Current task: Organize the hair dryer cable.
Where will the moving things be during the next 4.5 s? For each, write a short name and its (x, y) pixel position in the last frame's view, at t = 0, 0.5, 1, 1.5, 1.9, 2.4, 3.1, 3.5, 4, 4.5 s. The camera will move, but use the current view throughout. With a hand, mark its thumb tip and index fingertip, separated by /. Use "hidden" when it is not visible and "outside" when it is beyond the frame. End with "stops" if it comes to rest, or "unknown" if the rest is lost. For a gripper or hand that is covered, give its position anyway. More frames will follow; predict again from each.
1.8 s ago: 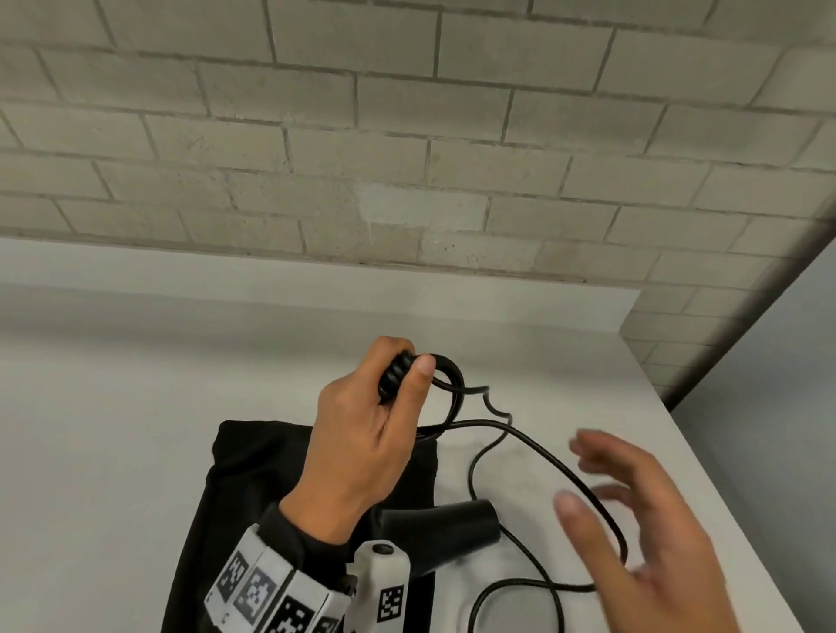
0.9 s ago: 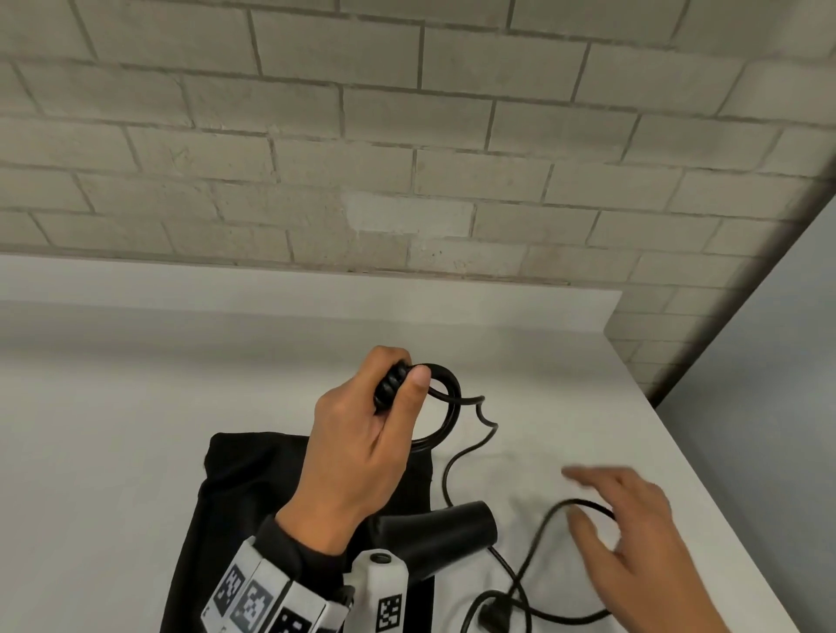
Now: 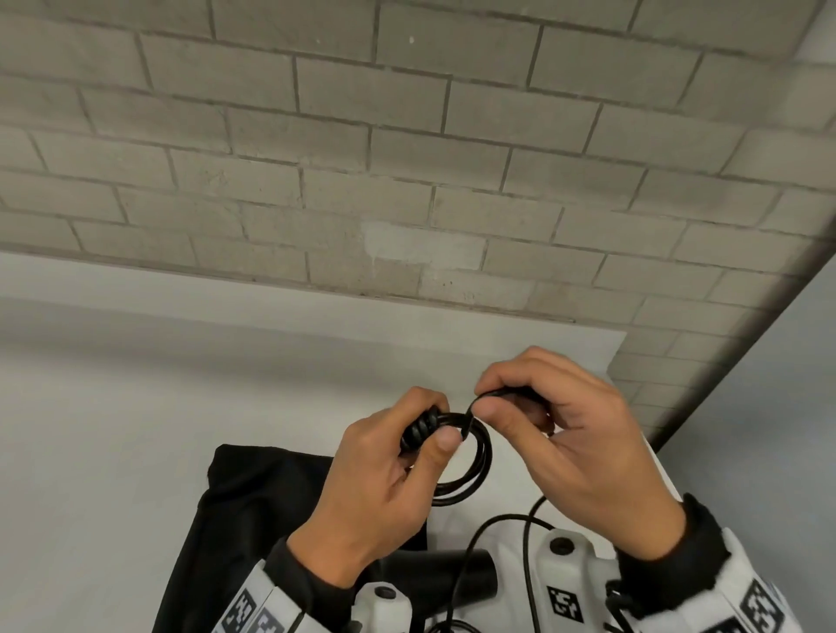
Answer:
black power cord: (452, 450) (453, 470) (454, 463) (450, 451) (446, 441) (437, 427) (451, 447) (452, 452) (451, 459) (439, 439)
black hair dryer: (418, 577) (421, 591) (429, 589) (426, 580) (427, 576) (426, 578) (430, 576) stops
left hand: (462, 429)/(454, 428) (477, 451)/(453, 452) (485, 454)/(468, 415) (460, 433)/(458, 410) (452, 425)/(444, 405) (452, 424)/(452, 389) (451, 420)/(444, 402) (455, 419)/(445, 406) (454, 417)/(447, 409) (441, 398)/(429, 393)
right hand: (475, 405)/(475, 402) (450, 405)/(439, 412) (466, 405)/(459, 461) (449, 456)/(441, 457) (441, 459)/(478, 431) (434, 464)/(431, 485) (501, 449)/(485, 453) (507, 565)/(534, 528) (615, 569)/(557, 550) (626, 614)/(568, 589)

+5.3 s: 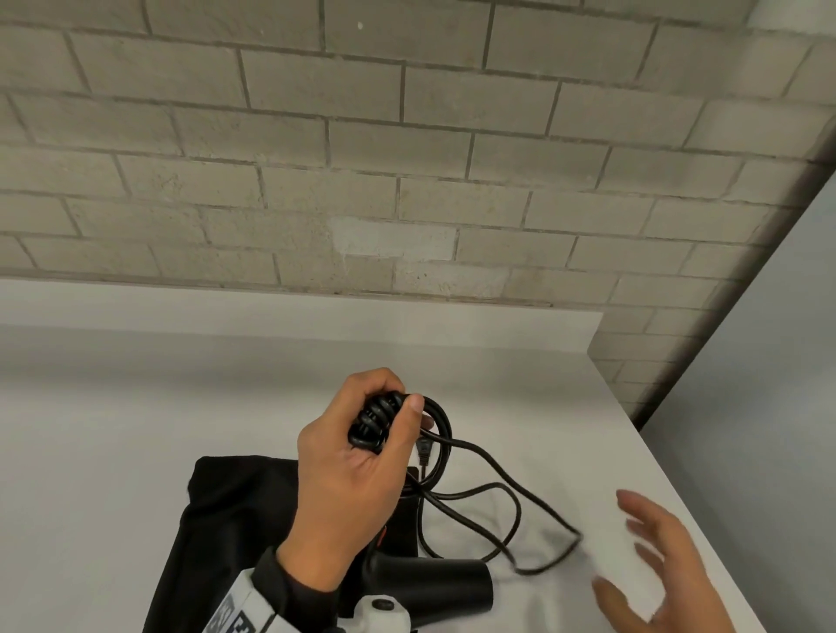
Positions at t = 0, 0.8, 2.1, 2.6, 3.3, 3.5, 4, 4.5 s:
black power cord: (413, 439) (398, 421) (384, 421) (400, 434) (403, 434) (407, 436) (406, 444) (402, 449)
black hair dryer: (400, 583) (394, 572) (384, 564) (385, 572) (381, 574) (385, 575) (406, 556) (399, 562)
left hand: (421, 401)/(409, 398) (396, 384)/(387, 378) (383, 384)/(379, 379) (410, 399)/(404, 394) (410, 403)/(406, 398) (414, 408)/(409, 401) (421, 416)/(413, 411) (406, 419)/(405, 411)

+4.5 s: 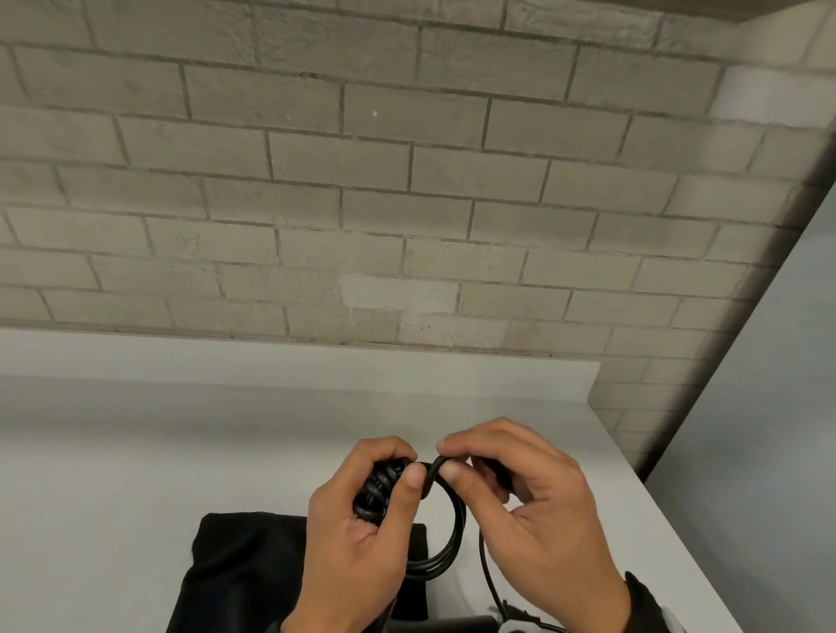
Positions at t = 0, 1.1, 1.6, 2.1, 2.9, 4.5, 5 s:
black power cord: (423, 509) (419, 527) (425, 528) (433, 516) (432, 517) (408, 482) (422, 497)
black hair dryer: (425, 626) outside (401, 632) outside outside outside outside
left hand: (428, 479)/(424, 470) (447, 499)/(420, 478) (443, 499)/(442, 479) (433, 476)/(425, 468) (457, 515)/(436, 482) (403, 459)/(383, 440) (422, 472)/(398, 449)
right hand: (446, 466)/(438, 453) (440, 517)/(426, 494) (451, 514)/(433, 515) (438, 510)/(449, 486) (483, 515)/(479, 548) (570, 601)/(570, 628) (639, 577)/(640, 595)

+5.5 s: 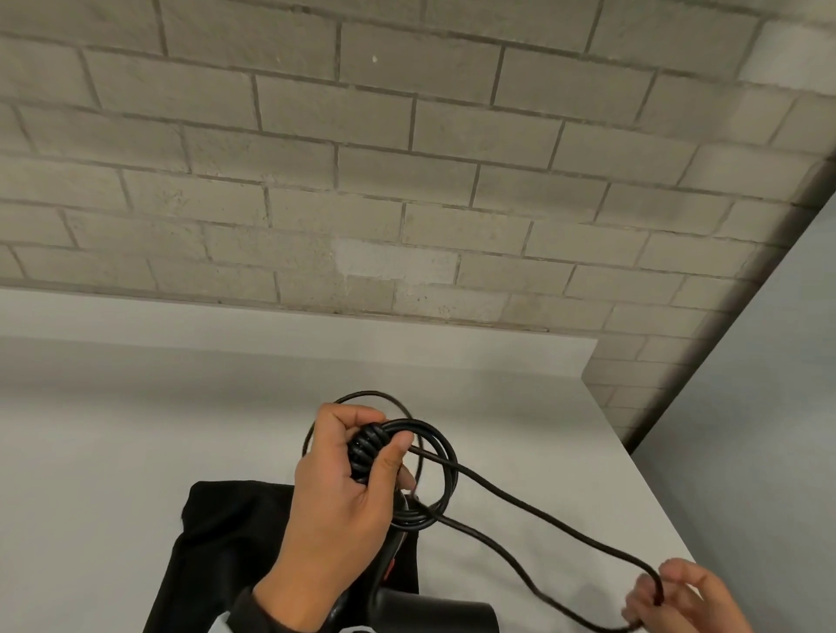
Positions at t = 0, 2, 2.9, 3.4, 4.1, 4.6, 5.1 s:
black power cord: (408, 467) hidden hidden hidden (418, 489) (424, 497) (431, 520)
black hair dryer: (401, 611) hidden hidden hidden outside outside outside

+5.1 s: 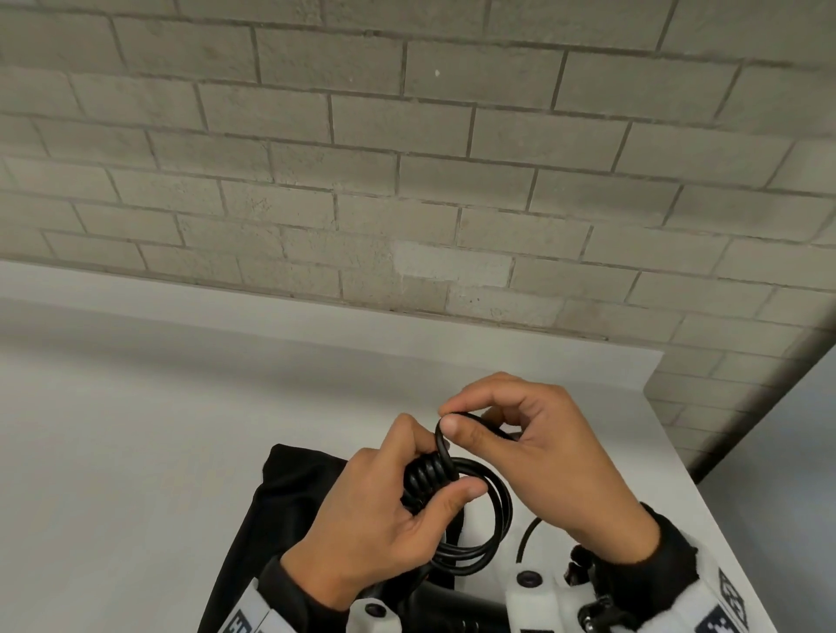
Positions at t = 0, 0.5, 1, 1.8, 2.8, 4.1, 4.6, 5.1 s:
black power cord: (457, 501) (456, 496) (456, 486) (457, 491) (456, 483) hidden (436, 470) hidden
black hair dryer: (431, 608) (430, 605) (432, 608) (440, 606) (438, 610) hidden (421, 592) hidden
left hand: (483, 492)/(440, 465) (466, 465)/(448, 433) (457, 454)/(448, 436) (478, 464)/(472, 439) (459, 455)/(447, 431) unknown
right hand: (445, 425)/(443, 420) (471, 424)/(445, 456) (443, 497)/(470, 450) (482, 532)/(500, 571) (511, 604)/(497, 563) unknown

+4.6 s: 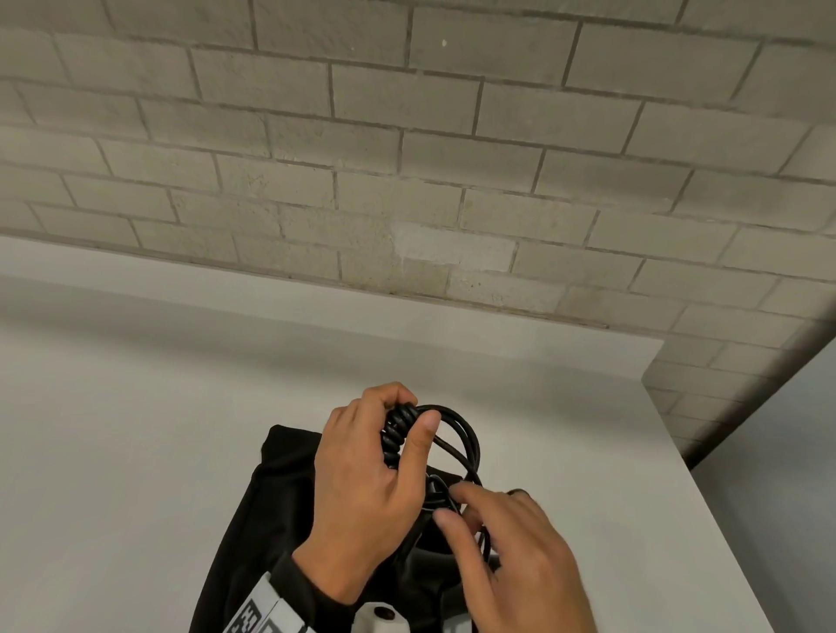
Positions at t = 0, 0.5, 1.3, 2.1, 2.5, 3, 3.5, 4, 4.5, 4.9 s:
black power cord: (436, 454) hidden hidden (415, 431) (431, 442) (433, 437) (434, 445) (433, 451) (443, 472) (448, 483)
black hair dryer: (421, 574) hidden hidden (396, 569) (407, 563) (408, 564) (409, 570) (403, 576) (402, 582) (405, 587)

